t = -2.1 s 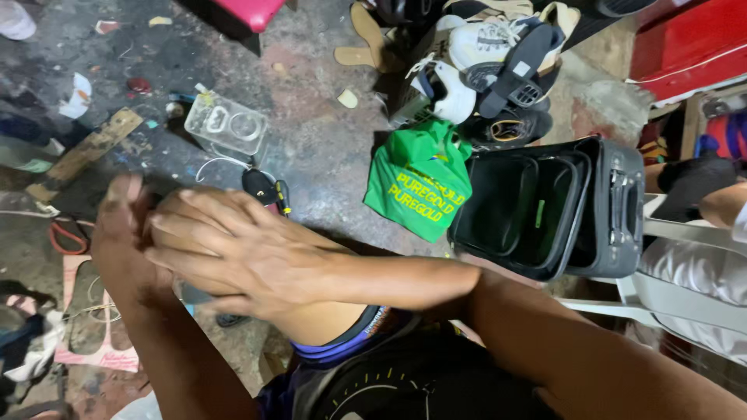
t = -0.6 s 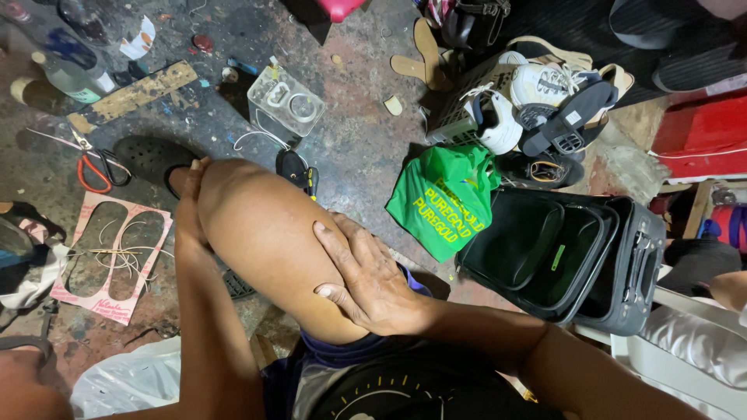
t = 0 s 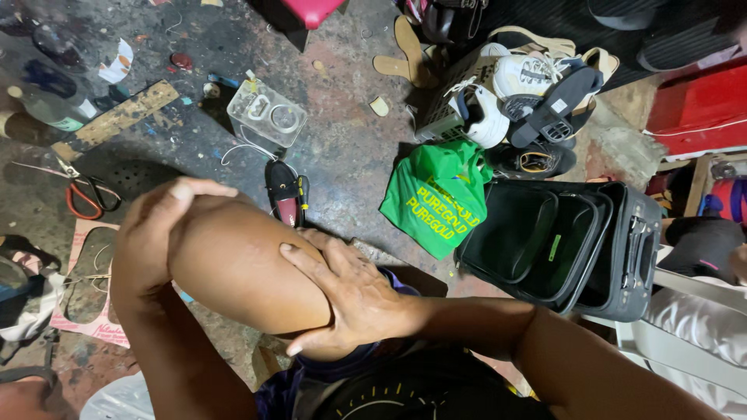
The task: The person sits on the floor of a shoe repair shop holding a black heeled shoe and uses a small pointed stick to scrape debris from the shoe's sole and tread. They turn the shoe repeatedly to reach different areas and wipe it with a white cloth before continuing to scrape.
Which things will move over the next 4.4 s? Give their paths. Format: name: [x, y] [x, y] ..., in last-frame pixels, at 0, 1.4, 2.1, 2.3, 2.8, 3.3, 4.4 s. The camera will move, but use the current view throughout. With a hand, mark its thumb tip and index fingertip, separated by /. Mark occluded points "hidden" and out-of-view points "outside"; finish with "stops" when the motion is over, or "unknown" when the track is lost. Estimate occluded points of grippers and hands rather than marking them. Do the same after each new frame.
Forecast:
black heeled loafer: hidden outside [694, 123] [680, 110] [392, 50] outside outside
left hand: [185, 188]/[222, 192] [236, 106]/[258, 118] [209, 117]/[236, 126] [195, 128]/[227, 127] [37, 180]/[22, 49] outside outside
right hand: [298, 353]/[291, 248] outside [710, 139]/[688, 143] [699, 131]/[682, 124] [475, 76]/[415, 96] outside outside

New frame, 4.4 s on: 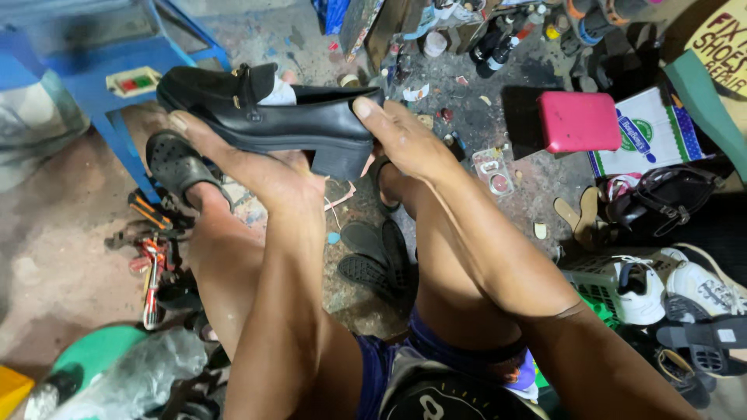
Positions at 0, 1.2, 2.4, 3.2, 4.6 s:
black heeled loafer: [274, 117] [330, 83] [357, 140] [362, 139] [368, 129]
left hand: [181, 131]/[224, 81] [291, 89]/[235, 48] [341, 109]/[340, 125] [318, 125]/[312, 112] [283, 109]/[296, 99]
right hand: [363, 106]/[345, 128] [353, 136]/[368, 78] [404, 85]/[391, 92] [397, 87]/[379, 95] [443, 76]/[406, 108]

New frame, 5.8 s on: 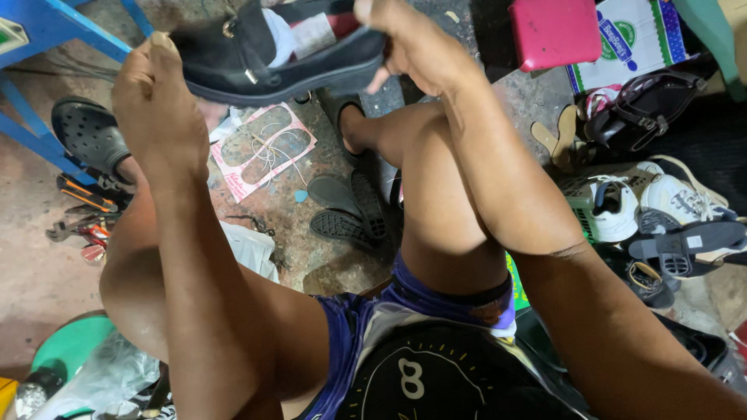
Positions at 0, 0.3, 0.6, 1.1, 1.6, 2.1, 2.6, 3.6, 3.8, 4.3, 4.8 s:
black heeled loafer: [278, 56] [231, 21] [183, 50] [165, 42] [194, 40] [126, 52] outside [196, 29] [204, 42] [192, 106] [94, 195]
left hand: [160, 40]/[180, 36] [41, 36]/outside outside outside [130, 89]/[3, 15] outside [279, 60]/outside [168, 20]/outside [179, 31]/outside [174, 113]/[130, 51] [36, 198]/[39, 192]
right hand: [367, 11]/[343, 2] [335, 104]/outside [300, 115]/outside [302, 118]/outside [301, 102]/outside [286, 136]/outside [311, 88]/outside [243, 10]/outside [247, 49]/outside [219, 115]/[186, 73] [446, 101]/[430, 83]

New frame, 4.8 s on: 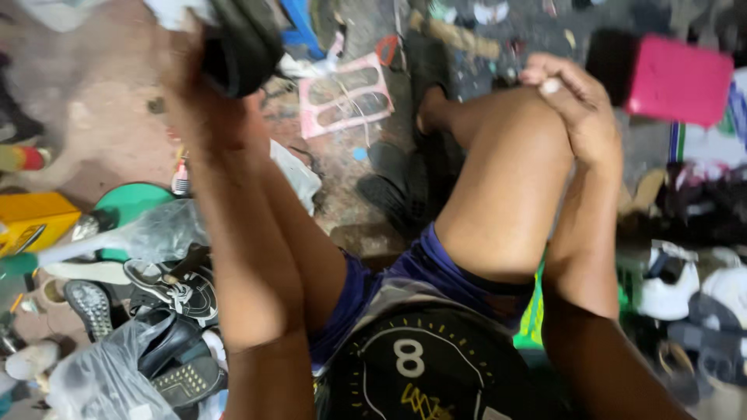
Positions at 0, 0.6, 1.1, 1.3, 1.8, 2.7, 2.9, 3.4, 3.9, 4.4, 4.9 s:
black heeled loafer: [228, 41] [329, 31] [258, 15] [244, 13] [213, 50] outside outside outside outside [384, 81] [432, 139]
thin pointed wooden stick: hidden hidden hidden hidden hidden [428, 35] outside outside [553, 10] [582, 53] [616, 104]
left hand: [190, 21]/[192, 19] [296, 19]/[310, 24] outside outside [155, 62]/[157, 47] outside outside outside [457, 66]/outside [409, 65]/[381, 9] [417, 94]/[421, 41]
right hand: [550, 79]/[541, 59] [559, 129]/[591, 92] unknown

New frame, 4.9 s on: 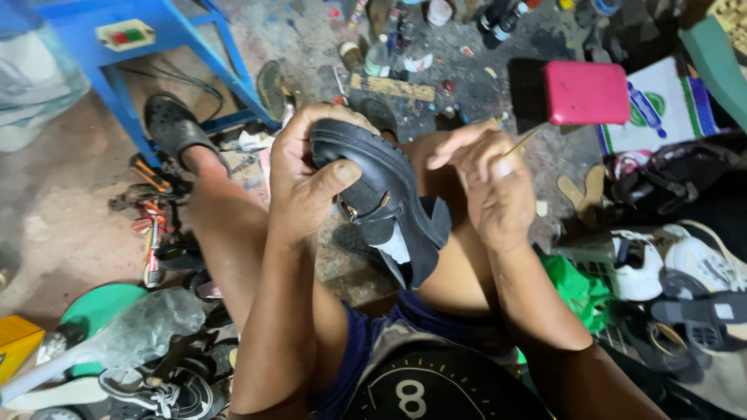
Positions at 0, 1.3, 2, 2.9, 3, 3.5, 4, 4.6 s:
black heeled loafer: [379, 201] [410, 198] [382, 176] [386, 156] [387, 155] [407, 112] [415, 105] [381, 114]
thin pointed wooden stick: [517, 145] [471, 160] [523, 157] [479, 169] [479, 167] [496, 139] [503, 134] [557, 130]
left hand: [357, 170]/[353, 124] [407, 185]/[394, 133] [327, 156]/[333, 109] [329, 146]/[328, 107] [329, 146]/[329, 107] [417, 167]/[382, 94] [390, 143]/[406, 117] [343, 137]/[384, 125]
right hand: [504, 163]/[474, 175] [442, 163]/[453, 157] [502, 158]/[510, 154] [421, 229]/[474, 145] [426, 220]/[472, 147] [447, 183]/[485, 126] [439, 198]/[493, 130] [546, 145]/[538, 106]

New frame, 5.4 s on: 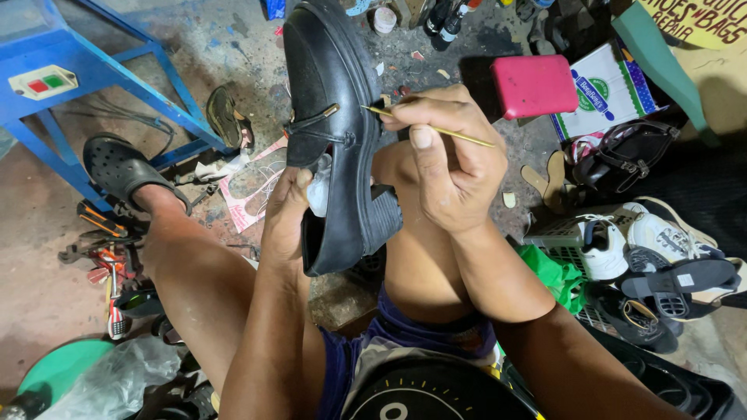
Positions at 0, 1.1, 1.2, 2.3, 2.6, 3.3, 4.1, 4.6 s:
black heeled loafer: [336, 138] [314, 143] [300, 142] [280, 137] [279, 125] [259, 110] [287, 129] [292, 135]
thin pointed wooden stick: [427, 126] [396, 191] [392, 193] [356, 178] [364, 173] [363, 177] [407, 153] [374, 156]
left hand: [302, 174]/[327, 160] [277, 156]/[297, 129] [264, 154]/[286, 127] [244, 157]/[273, 126] [261, 162]/[270, 124] [272, 168]/[281, 137] [281, 180]/[290, 139] [284, 172]/[292, 142]
right hand: [421, 124]/[406, 111] [383, 190]/[373, 180] [381, 192]/[370, 184] [309, 228]/[354, 127] [312, 223]/[355, 123] [299, 234]/[361, 118] [406, 154]/[400, 146] [360, 158]/[359, 153]

